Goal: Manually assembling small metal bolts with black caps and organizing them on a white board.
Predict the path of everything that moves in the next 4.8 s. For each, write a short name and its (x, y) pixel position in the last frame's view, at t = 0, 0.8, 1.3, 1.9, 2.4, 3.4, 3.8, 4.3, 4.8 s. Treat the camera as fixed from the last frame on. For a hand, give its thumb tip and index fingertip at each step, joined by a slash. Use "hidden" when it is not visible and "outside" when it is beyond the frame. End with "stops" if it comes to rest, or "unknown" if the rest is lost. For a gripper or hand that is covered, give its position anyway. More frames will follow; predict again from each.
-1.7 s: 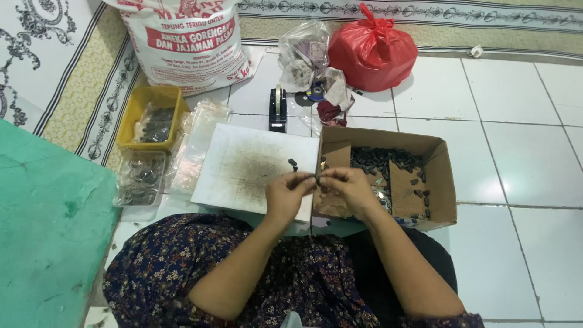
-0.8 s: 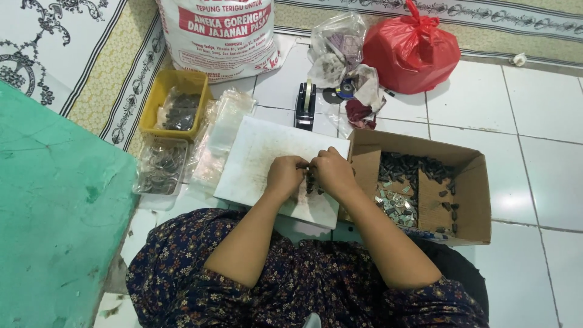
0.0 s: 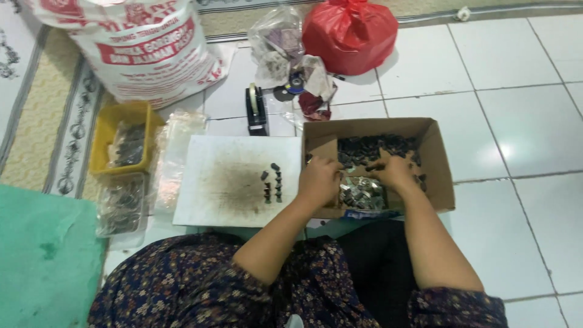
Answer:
small bolt with black cap: hidden hidden (345, 166) (338, 191) (339, 176) (329, 179) (325, 185) (333, 197) (330, 200)
left hand: (336, 174)/(340, 171) (349, 184)/(352, 175) (349, 172)/(341, 168) (339, 198)/(335, 194) (339, 183)/(336, 171) (329, 190)/(323, 180) (324, 191)/(321, 182) (330, 198)/(328, 193) (331, 203)/(329, 200)
right hand: (370, 177)/(371, 172) (355, 186)/(359, 179) (351, 167)/(352, 163) (377, 147)/(377, 145) (345, 172)/(343, 163) (335, 179)/(337, 172) (331, 188)/(331, 180) (334, 203)/(333, 193) (330, 206)/(329, 197)

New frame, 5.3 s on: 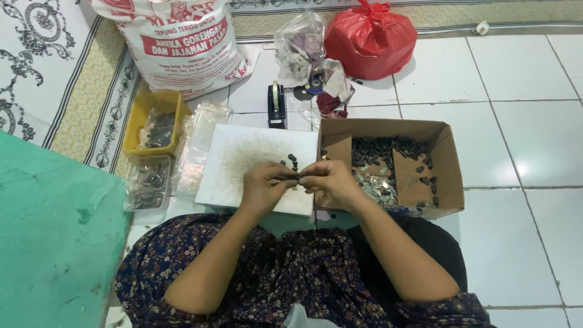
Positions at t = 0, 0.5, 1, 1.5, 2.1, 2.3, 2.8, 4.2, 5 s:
small bolt with black cap: (298, 177) (267, 178) (272, 182) stops
small bolt with black cap: hidden hidden hidden hidden hidden hidden (356, 161) (343, 169) (343, 178)
left hand: (294, 182)/(294, 172) (260, 186)/(259, 175) (258, 171)/(258, 161) (357, 178)/(359, 174) (348, 177)/(347, 177) (355, 171)/(355, 169) (359, 165)/(358, 166) (342, 174)/(338, 170) (341, 182)/(340, 177)
right hand: (302, 184)/(301, 176) (271, 182)/(272, 180) (296, 174)/(294, 168) (375, 182)/(375, 177) (359, 176)/(358, 179) (361, 175)/(361, 172) (361, 160)/(363, 153) (354, 166)/(354, 157) (352, 181)/(348, 172)

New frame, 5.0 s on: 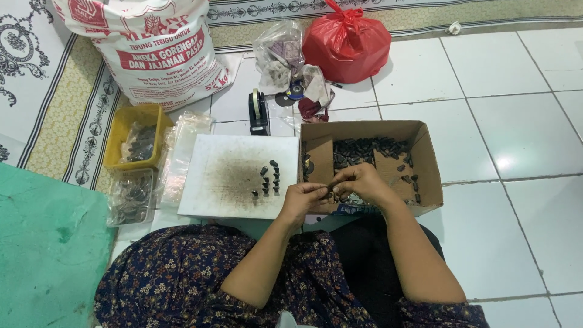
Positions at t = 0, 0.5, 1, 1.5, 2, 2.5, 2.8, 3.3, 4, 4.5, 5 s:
small bolt with black cap: (330, 187) (331, 192) (326, 186) (275, 174) (265, 181) (264, 184) (266, 183) stops
left hand: (327, 192)/(326, 187) (328, 194)/(326, 190) (320, 188)/(319, 183) (271, 178)/(271, 174) (255, 184)/(256, 175) (252, 180)/(252, 174) (267, 169)/(268, 160) (355, 179)/(357, 175) (355, 165)/(353, 163) (360, 170)/(362, 163) (359, 173)/(353, 171)
right hand: (337, 191)/(333, 182) (336, 194)/(333, 186) (332, 190)/(329, 182) (276, 177)/(275, 172) (268, 184)/(269, 181) (268, 180)/(267, 178) (330, 160)/(328, 154) (381, 175)/(382, 171) (378, 165)/(374, 164) (370, 169)/(370, 169) (367, 187)/(363, 182)

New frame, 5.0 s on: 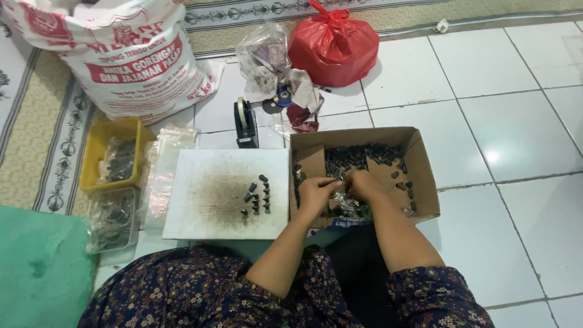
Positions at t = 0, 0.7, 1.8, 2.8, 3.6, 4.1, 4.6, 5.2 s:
small bolt with black cap: (339, 180) (318, 200) (323, 218) (242, 196) (236, 202) stops
left hand: (340, 184)/(334, 181) (319, 202)/(317, 197) (323, 216)/(321, 210) (241, 191)/(241, 180) (231, 197)/(234, 187) (308, 180)/(310, 173) (340, 178)/(342, 176) (343, 174)/(344, 170)
right hand: (350, 195)/(346, 190) (327, 196)/(328, 189) (329, 218)/(327, 209) (258, 192)/(259, 185) (254, 197)/(253, 194) (359, 171)/(358, 165) (354, 184)/(348, 175) (352, 173)/(351, 170)

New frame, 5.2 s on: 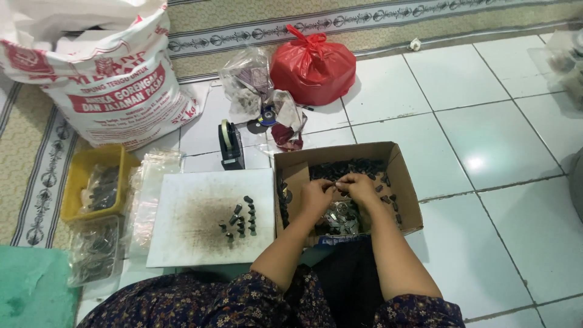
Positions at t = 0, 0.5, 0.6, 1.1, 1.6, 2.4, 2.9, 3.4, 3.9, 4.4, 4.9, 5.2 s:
small bolt with black cap: (334, 185) (319, 200) (315, 200) (301, 205) (300, 211) (283, 202) (220, 214) (223, 216) (228, 212) (235, 208) stops
left hand: (329, 188)/(330, 185) (321, 204)/(319, 197) (316, 204)/(313, 196) (304, 206)/(301, 198) (300, 210)/(297, 203) (283, 205)/(281, 198) (217, 208)/(215, 200) (224, 211)/(230, 203) (247, 199)/(249, 189) (326, 196)/(327, 196) (329, 189)/(331, 190) (340, 190)/(339, 188)
right hand: (339, 186)/(338, 184) (349, 176)/(351, 171) (336, 180)/(337, 175) (310, 199)/(309, 195) (310, 212)/(307, 205) (292, 205)/(292, 197) (235, 209)/(236, 203) (242, 211)/(239, 208) (296, 185)/(292, 180) (339, 202)/(337, 197) (340, 190)/(342, 185) (345, 182)/(348, 177)

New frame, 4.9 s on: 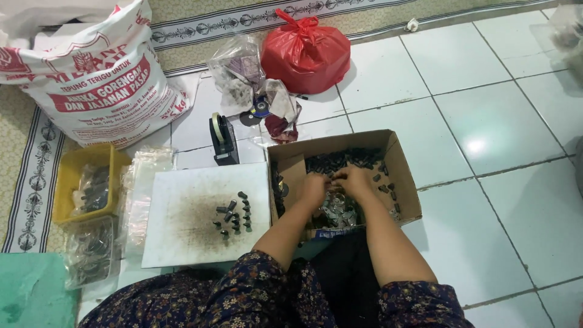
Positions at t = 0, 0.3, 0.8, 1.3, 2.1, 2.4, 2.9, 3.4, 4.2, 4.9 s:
small bolt with black cap: hidden (336, 180) (330, 182) (311, 185) (307, 198) (306, 200) (297, 200) (229, 200) (215, 206) (218, 213)
left hand: (322, 185)/(325, 185) (334, 185)/(333, 183) (331, 186)/(325, 182) (313, 193)/(304, 185) (305, 202)/(300, 193) (305, 204)/(301, 197) (295, 204)/(291, 197) (227, 203)/(225, 199) (212, 210)/(214, 203) (210, 212)/(213, 206)
right hand: (334, 185)/(336, 180) (339, 177)/(342, 172) (338, 172)/(343, 171) (318, 187)/(319, 177) (315, 203)/(313, 192) (312, 204)/(312, 194) (301, 204)/(300, 196) (232, 205)/(234, 195) (225, 209)/(225, 205) (273, 174)/(274, 170)

